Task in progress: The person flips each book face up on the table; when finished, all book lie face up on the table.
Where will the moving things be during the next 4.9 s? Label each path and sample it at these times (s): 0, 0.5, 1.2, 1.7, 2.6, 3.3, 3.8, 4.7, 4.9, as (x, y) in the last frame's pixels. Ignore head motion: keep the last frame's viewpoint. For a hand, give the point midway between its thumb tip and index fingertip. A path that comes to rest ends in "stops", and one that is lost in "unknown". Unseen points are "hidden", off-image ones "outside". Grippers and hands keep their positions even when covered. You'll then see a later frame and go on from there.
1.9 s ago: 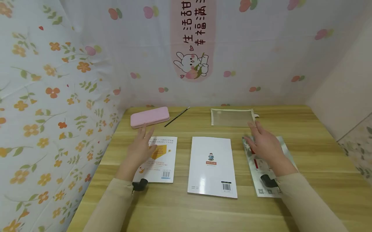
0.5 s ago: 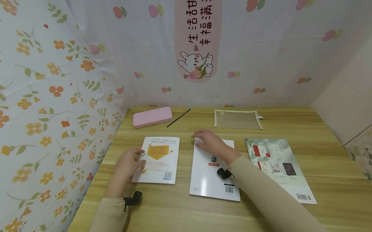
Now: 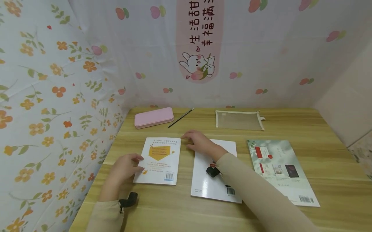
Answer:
picture book with orange bear cover: (159, 160) (159, 160) (160, 162) (158, 158) (155, 137) (156, 141) (158, 151) (160, 160) (159, 160)
left hand: (144, 165) (143, 172) (142, 173) (142, 172) (126, 147) (127, 147) (132, 155) (137, 170) (136, 165)
right hand: (185, 143) (182, 145) (181, 147) (182, 141) (185, 131) (184, 133) (183, 142) (183, 150) (184, 152)

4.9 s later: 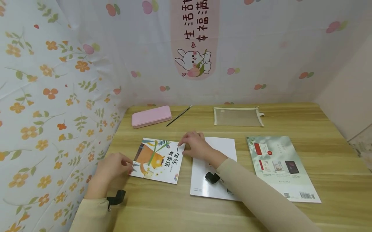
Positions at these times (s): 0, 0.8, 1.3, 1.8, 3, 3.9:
left hand: (134, 165) (145, 144) (144, 145) (138, 151) (132, 165) (136, 178)
right hand: (182, 151) (178, 176) (178, 176) (181, 170) (186, 153) (178, 141)

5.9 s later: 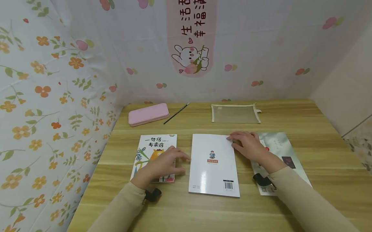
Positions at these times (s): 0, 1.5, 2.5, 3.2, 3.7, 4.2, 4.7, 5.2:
book with floral cover and white back: (213, 163) (213, 163) (209, 155) (208, 149) (207, 141) (208, 137) (207, 142) (207, 150)
left hand: (190, 167) (193, 177) (187, 176) (180, 166) (176, 159) (175, 157) (181, 163) (182, 168)
right hand: (232, 142) (233, 142) (238, 139) (241, 131) (243, 126) (243, 121) (237, 123) (233, 134)

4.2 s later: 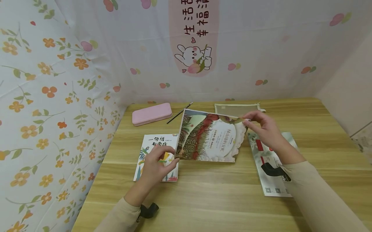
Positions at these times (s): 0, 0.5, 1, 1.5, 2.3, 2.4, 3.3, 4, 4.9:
book with floral cover and white back: (210, 137) (210, 141) (210, 150) (214, 156) (213, 159) stops
left hand: (178, 157) (184, 162) (185, 168) (196, 181) (200, 189) (200, 189) (185, 153) (185, 159) (188, 172)
right hand: (246, 121) (241, 122) (236, 134) (231, 135) (228, 139) (228, 140) (243, 156) (246, 157) (241, 145)

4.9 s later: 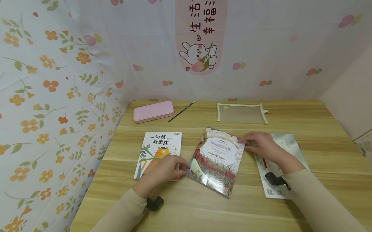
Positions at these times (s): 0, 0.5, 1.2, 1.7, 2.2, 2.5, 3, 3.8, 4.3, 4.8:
left hand: (190, 172) (195, 178) (199, 180) (203, 176) (219, 174) (231, 172) (253, 178) (267, 188) stops
right hand: (244, 146) (240, 139) (240, 137) (259, 143) (273, 146) (283, 146) (293, 146) (298, 146) (298, 144) (300, 141)

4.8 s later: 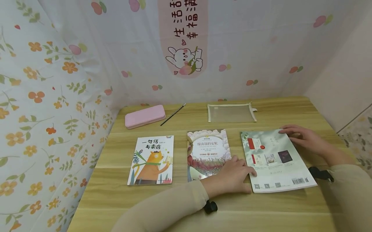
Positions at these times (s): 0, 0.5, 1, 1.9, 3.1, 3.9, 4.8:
white magazine with green back: (275, 159) (273, 159) (270, 154) (265, 133) (271, 150) (270, 155) (271, 156)
left hand: (257, 186) (256, 185) (249, 181) (236, 158) (244, 165) (248, 175) (244, 175)
right hand: (287, 136) (289, 135) (291, 132) (297, 116) (296, 137) (285, 142) (287, 146)

